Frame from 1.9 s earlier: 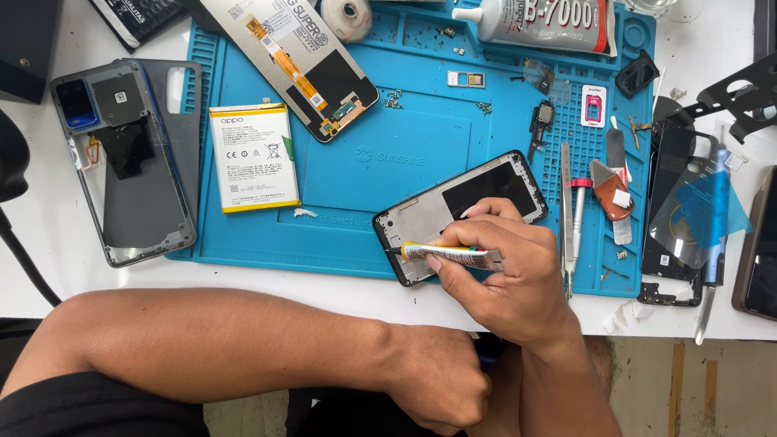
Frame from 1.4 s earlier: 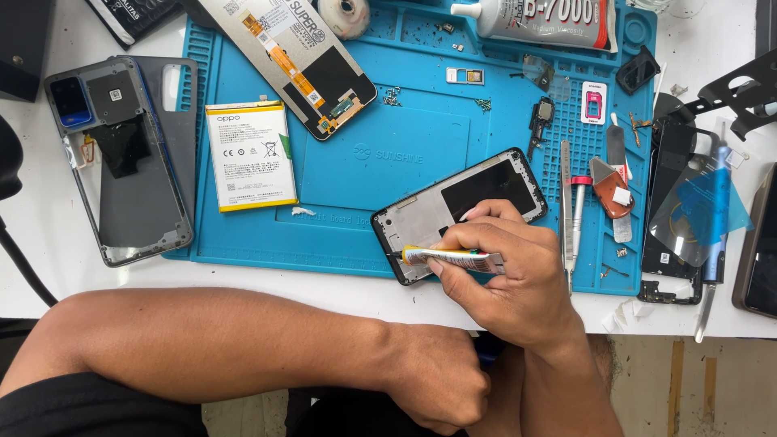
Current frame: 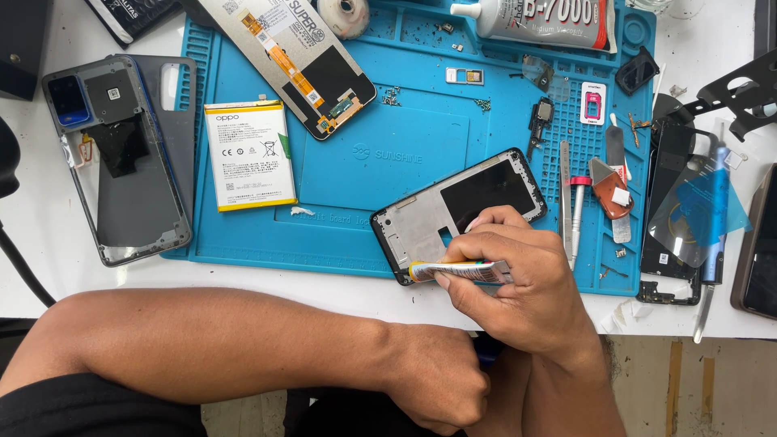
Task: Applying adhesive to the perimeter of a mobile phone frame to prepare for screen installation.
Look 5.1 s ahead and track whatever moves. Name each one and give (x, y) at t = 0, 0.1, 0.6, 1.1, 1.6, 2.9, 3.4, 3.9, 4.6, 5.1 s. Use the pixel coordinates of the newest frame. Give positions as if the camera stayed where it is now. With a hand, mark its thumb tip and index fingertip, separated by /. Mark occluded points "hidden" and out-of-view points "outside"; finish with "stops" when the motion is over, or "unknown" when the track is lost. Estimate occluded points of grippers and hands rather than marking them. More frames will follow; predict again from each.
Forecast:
small glue tube with yellow end: (458, 272) (458, 272) (462, 275) (466, 272) (483, 264) (469, 269) (479, 263) (498, 243) (448, 235) (446, 239)
right hand: (438, 271)/(449, 272) (437, 272)/(450, 277) (440, 280)/(449, 277) (444, 279)/(456, 274) (457, 272)/(468, 264) (446, 277)/(457, 272) (459, 273)/(465, 265) (474, 261)/(499, 229) (432, 252)/(433, 233) (427, 252)/(432, 241)

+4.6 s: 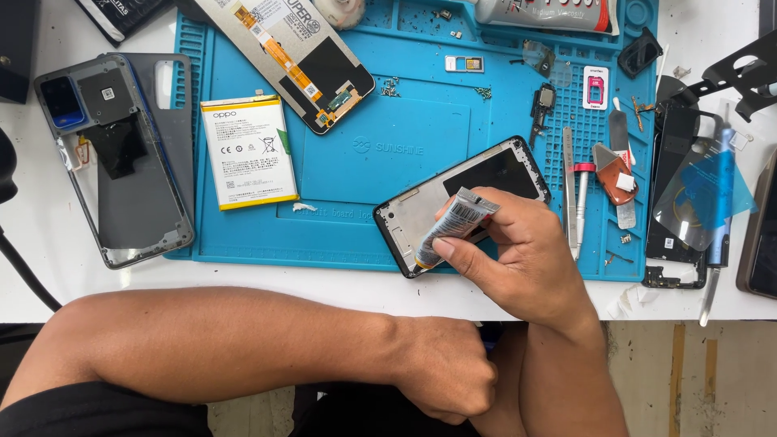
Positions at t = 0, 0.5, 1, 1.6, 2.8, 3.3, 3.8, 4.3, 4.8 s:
small glue tube with yellow end: (453, 226) (452, 229) (452, 230) (454, 226) (458, 223) (461, 221) (464, 219) (470, 215) (476, 213)
right hand: (437, 243)/(438, 224) (433, 243)/(437, 232) (434, 243)/(436, 234) (435, 241)/(439, 239) (441, 233)/(448, 238) (445, 232)/(451, 236) (448, 230)/(458, 237) (452, 228)/(461, 235) (457, 225)/(459, 228)

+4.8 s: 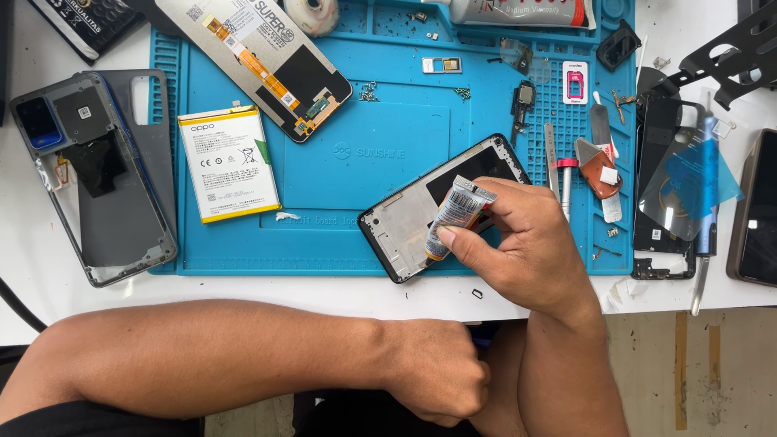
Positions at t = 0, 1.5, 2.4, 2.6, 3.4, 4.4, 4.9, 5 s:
small glue tube with yellow end: (456, 215) (469, 210) (473, 208) (475, 205) (481, 203) (487, 200) (492, 197) (494, 196)
right hand: (438, 228)/(441, 230) (452, 219)/(456, 223) (456, 219)/(456, 215) (457, 217)/(461, 213) (462, 215)/(463, 209) (469, 211)/(473, 206) (473, 209)/(475, 200) (477, 208)/(476, 198)

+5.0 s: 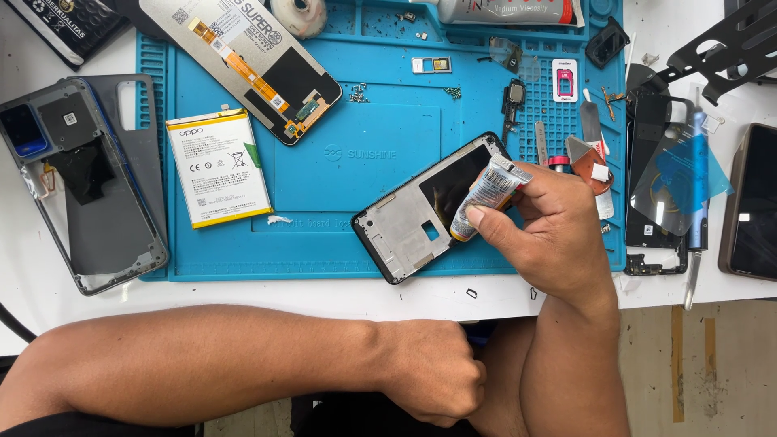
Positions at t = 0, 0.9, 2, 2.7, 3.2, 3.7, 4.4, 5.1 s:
small glue tube with yellow end: (486, 195) (499, 189) (512, 183) (520, 178) (528, 175) (536, 172) (543, 168) (552, 164)
right hand: (469, 207)/(468, 197) (481, 200)/(484, 196) (494, 194)/(497, 186) (501, 187)/(505, 186) (509, 184)/(512, 179) (516, 182)/(521, 179) (523, 178)/(529, 167) (531, 172)/(540, 168)

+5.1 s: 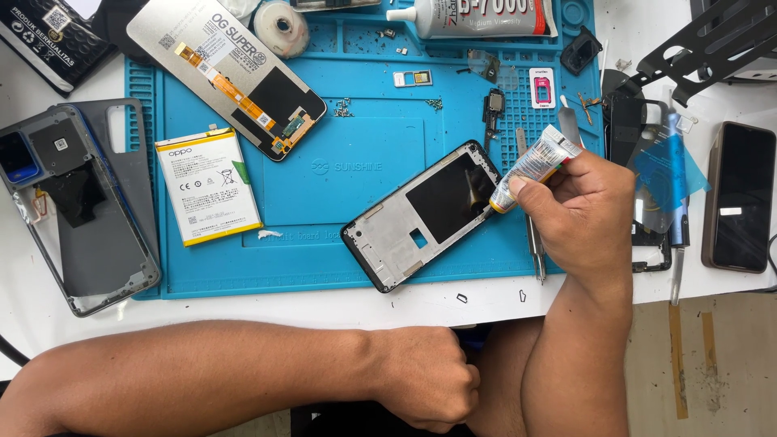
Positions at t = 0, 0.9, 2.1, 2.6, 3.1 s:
small glue tube with yellow end: (532, 169) (543, 163) (551, 159) (554, 156) (557, 154)
right hand: (513, 177)/(521, 173) (524, 171)/(530, 168) (535, 166)/(538, 156) (538, 163)/(541, 156) (543, 163)/(544, 154)

